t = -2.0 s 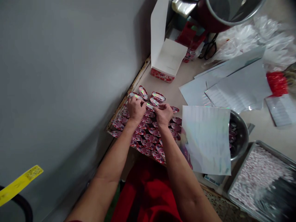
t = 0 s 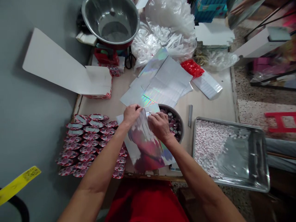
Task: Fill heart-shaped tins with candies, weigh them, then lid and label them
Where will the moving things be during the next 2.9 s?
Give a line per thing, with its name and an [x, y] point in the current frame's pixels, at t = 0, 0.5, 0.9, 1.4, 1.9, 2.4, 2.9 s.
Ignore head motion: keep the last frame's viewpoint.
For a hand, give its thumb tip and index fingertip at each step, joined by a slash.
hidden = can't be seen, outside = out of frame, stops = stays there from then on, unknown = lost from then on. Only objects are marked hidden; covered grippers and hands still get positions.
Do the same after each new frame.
small holographic label: [148, 115] [135, 127] [120, 140] [113, 127] stops
left hand: [141, 109]/[141, 111] [124, 121]/[133, 125] [114, 138]/[117, 139] [106, 127]/[105, 127] [108, 125]/[108, 125] [107, 125]/[108, 126] [109, 125]/[102, 125]
right hand: [150, 119]/[147, 118] [137, 131]/[141, 132] [121, 142]/[127, 144] [118, 125]/[120, 125] [119, 122]/[121, 123] [119, 122]/[120, 123] [116, 120]/[122, 121]

